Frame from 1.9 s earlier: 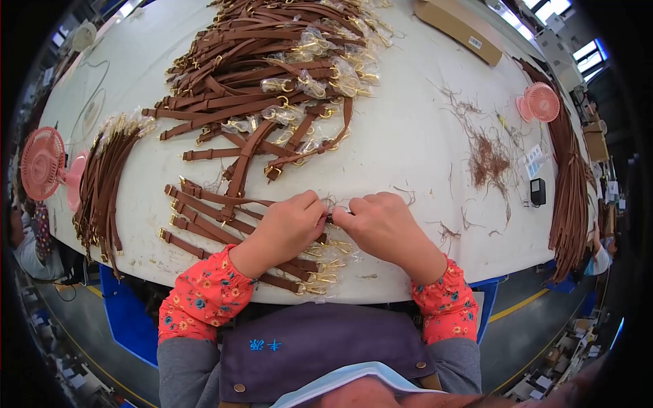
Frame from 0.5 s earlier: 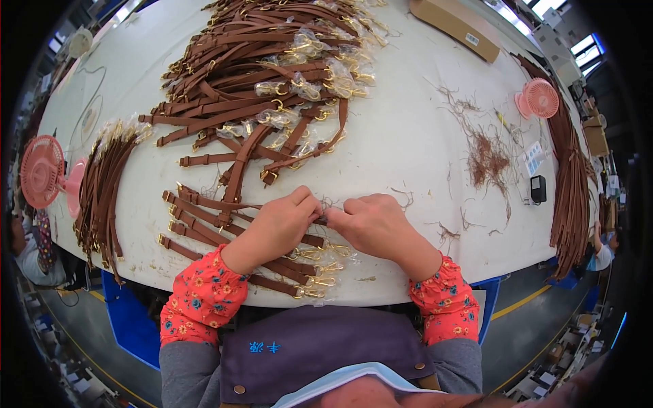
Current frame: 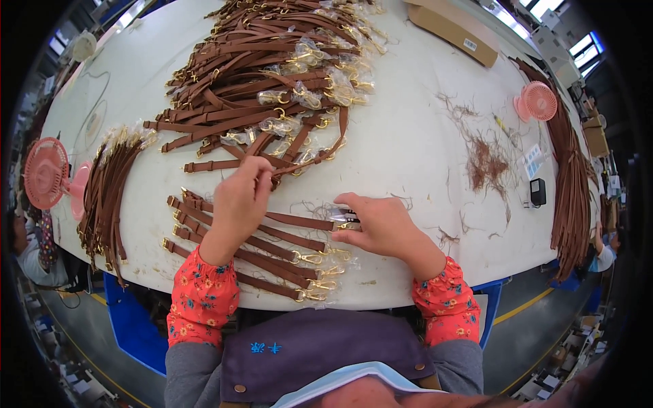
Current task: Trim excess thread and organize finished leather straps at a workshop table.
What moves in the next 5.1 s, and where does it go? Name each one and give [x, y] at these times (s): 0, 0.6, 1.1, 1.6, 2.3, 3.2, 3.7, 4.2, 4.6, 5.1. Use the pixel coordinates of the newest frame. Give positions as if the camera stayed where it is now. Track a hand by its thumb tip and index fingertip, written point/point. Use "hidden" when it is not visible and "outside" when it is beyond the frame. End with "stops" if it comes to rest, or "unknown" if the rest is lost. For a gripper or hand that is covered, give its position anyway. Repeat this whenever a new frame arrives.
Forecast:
black thread snips: [345, 216] [349, 184] [359, 203] [370, 214] [369, 186] [345, 202] [333, 210] [344, 203] [353, 198] [355, 229]
brown leather strap with gold clasp: [271, 216] [238, 232] [238, 232] [238, 232] hidden hidden hidden hidden hidden hidden
brown leather strap with gold clasp: [326, 155] [343, 196] [261, 182] [261, 185] [259, 190] [258, 190] [257, 190] [258, 190] [254, 187] [253, 197]
left hand: [267, 184]/[265, 176] [309, 232]/[329, 221] [179, 175]/[191, 162] [317, 208]/[322, 195] [317, 210]/[329, 188] [322, 210]/[320, 206] [314, 212]/[323, 203] [318, 210]/[319, 205] [309, 185]/[305, 171] [314, 216]/[309, 207]
right hand: [336, 225]/[343, 209] [339, 184]/[329, 175] [353, 210]/[348, 196] [361, 219]/[360, 201] [358, 191]/[360, 181] [348, 213]/[350, 211] [339, 213]/[345, 210] [341, 214]/[348, 211] [345, 210]/[350, 194] [358, 229]/[354, 221]

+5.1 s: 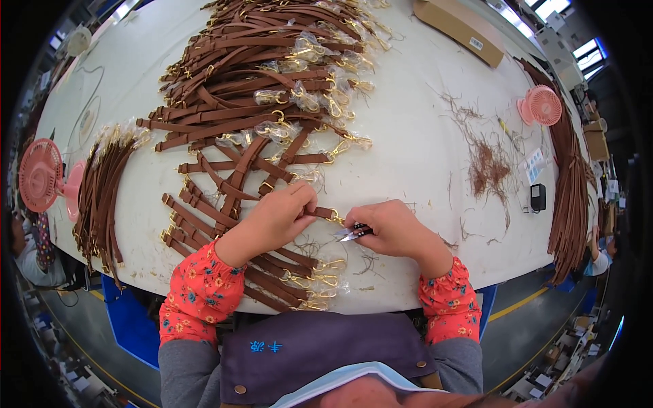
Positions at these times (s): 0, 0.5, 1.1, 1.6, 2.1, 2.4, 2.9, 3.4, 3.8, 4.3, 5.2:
black thread snips: [355, 233] [358, 217] [349, 209] [328, 212] [324, 210] [322, 208] [323, 211] [345, 199] [331, 252] [345, 219] [342, 139]
brown leather strap with gold clasp: [251, 198] [252, 199] [254, 199] [253, 200] [253, 199] [252, 199] [252, 199] [248, 199] [265, 241] [270, 243] [270, 243]
brown leather strap with gold clasp: [268, 166] [268, 166] [268, 166] [268, 166] [268, 166] [268, 166] [268, 166] [268, 166] [246, 164] [260, 184] [235, 164]
left hand: [313, 218]/[309, 210] [315, 203]/[321, 193] [319, 217]/[323, 210] [315, 211]/[315, 206] [315, 206]/[316, 201] [312, 216]/[321, 200] [314, 213]/[312, 206] [300, 198]/[303, 187] [291, 203]/[296, 185] [305, 205]/[306, 193] [271, 178]/[273, 149]
right hand: [358, 232]/[354, 224] [347, 229]/[343, 215] [348, 212]/[350, 205] [336, 218]/[342, 215] [338, 217]/[345, 216] [334, 218]/[342, 213] [337, 216]/[333, 209] [337, 209]/[342, 198] [336, 255]/[327, 246] [335, 221]/[326, 195] [323, 140]/[329, 154]

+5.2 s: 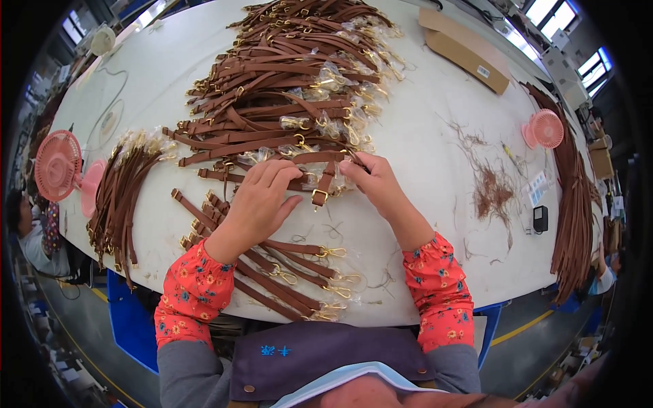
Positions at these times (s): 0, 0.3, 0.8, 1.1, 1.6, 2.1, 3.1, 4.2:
black thread snips: [359, 163] [360, 190] [346, 201] [338, 208] [323, 218] [342, 197] [355, 205] [355, 210]
brown leather strap with gold clasp: [260, 181] [261, 207] [264, 215] [262, 216] [258, 219] [122, 145] [248, 245] hidden
brown leather strap with gold clasp: [306, 158] [297, 191] [288, 195] [287, 195] [286, 189] [286, 189] [311, 193] [325, 215]
bunch of brown leather straps: hidden hidden hidden hidden hidden [231, 169] [231, 169] [255, 200]
left hand: [292, 196]/[296, 169] [304, 231]/[303, 221] [308, 239]/[309, 228] [306, 242]/[311, 231] [298, 242]/[303, 231] [23, 155]/[32, 124] [295, 278]/[315, 274] [293, 216]/[323, 190]
right hand: [342, 164]/[346, 177] [339, 189]/[349, 197] [345, 224]/[335, 213] [336, 223]/[322, 212] [335, 225]/[326, 214] [341, 200]/[344, 185] [344, 209]/[354, 202] [333, 211]/[339, 215]

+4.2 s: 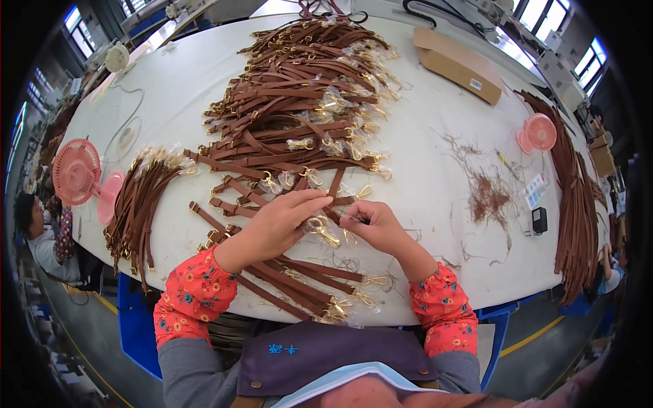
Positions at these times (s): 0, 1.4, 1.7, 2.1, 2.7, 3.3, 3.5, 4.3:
black thread snips: [359, 219] [333, 169] [338, 163] [299, 167] [292, 161] [330, 158] [320, 160] hidden
bunch of brown leather straps: [270, 209] [234, 182] [236, 165] [237, 162] [239, 160] [254, 192] stops
left hand: [304, 224]/[330, 200] [248, 179]/[261, 163] [259, 169]/[267, 143] [261, 161]/[269, 148] [258, 155]/[264, 143] [279, 187]/[292, 168] [278, 184]/[291, 171] [271, 193]/[284, 179]
right hand: [339, 221]/[345, 225] [321, 174]/[328, 158] [324, 164]/[334, 151] [291, 171]/[300, 156] [280, 161]/[287, 153] [323, 163]/[331, 154] [320, 164]/[323, 152] [316, 173]/[316, 163]

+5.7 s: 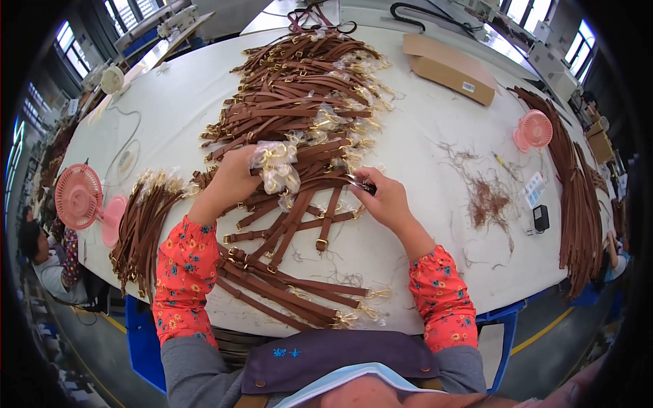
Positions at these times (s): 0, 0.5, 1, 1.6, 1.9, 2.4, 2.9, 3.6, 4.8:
black thread snips: [362, 185] hidden hidden [338, 190] [340, 208] [327, 198] [314, 189] [353, 182] [347, 210]
bunch of brown leather straps: [245, 171] [251, 210] [249, 211] [189, 168] [210, 180] [234, 187] [248, 230] [241, 182] [271, 227]
left hand: [264, 174]/[276, 153] [270, 207]/[288, 196] [271, 209]/[289, 196] [202, 156]/[186, 126] [224, 170]/[223, 145] [247, 181]/[244, 160] [271, 239]/[288, 230] [250, 176]/[253, 158] [303, 246]/[322, 231]
right hand: [353, 187]/[356, 174] [304, 172]/[302, 166] [298, 169]/[299, 161] [335, 196]/[330, 183] [339, 215]/[329, 200] [262, 173]/[251, 168] [307, 193]/[302, 202] [356, 186]/[349, 174] [343, 215]/[336, 204]

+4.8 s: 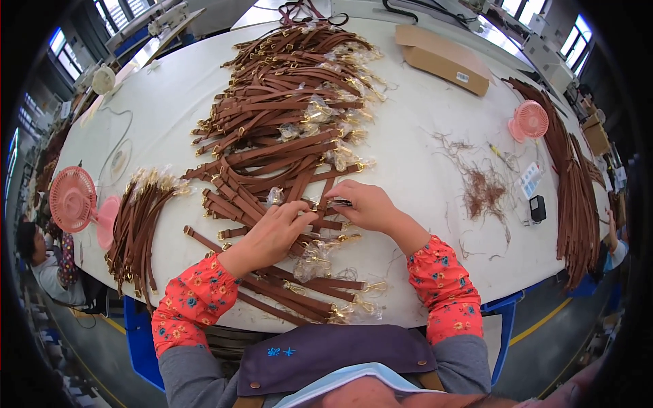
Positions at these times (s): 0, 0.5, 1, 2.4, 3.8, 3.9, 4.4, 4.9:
black thread snips: [340, 203] [336, 185] hidden [355, 229] hidden hidden hidden hidden
bunch of brown leather straps: [263, 222] [241, 216] [215, 227] [267, 227] [174, 172] [151, 170] [143, 193] [256, 199]
left hand: [296, 240]/[314, 225] [255, 213]/[263, 197] [222, 226]/[229, 206] [306, 233]/[333, 213] [151, 139]/[153, 140] [107, 138]/[107, 148] [133, 182]/[139, 164] [293, 188]/[310, 154]
right hand: [336, 208]/[328, 197] [338, 189]/[329, 178] [344, 162]/[338, 156] [360, 232]/[346, 224] [321, 157]/[313, 126] [326, 155]/[319, 127] [331, 160]/[329, 141] [325, 199]/[318, 168]

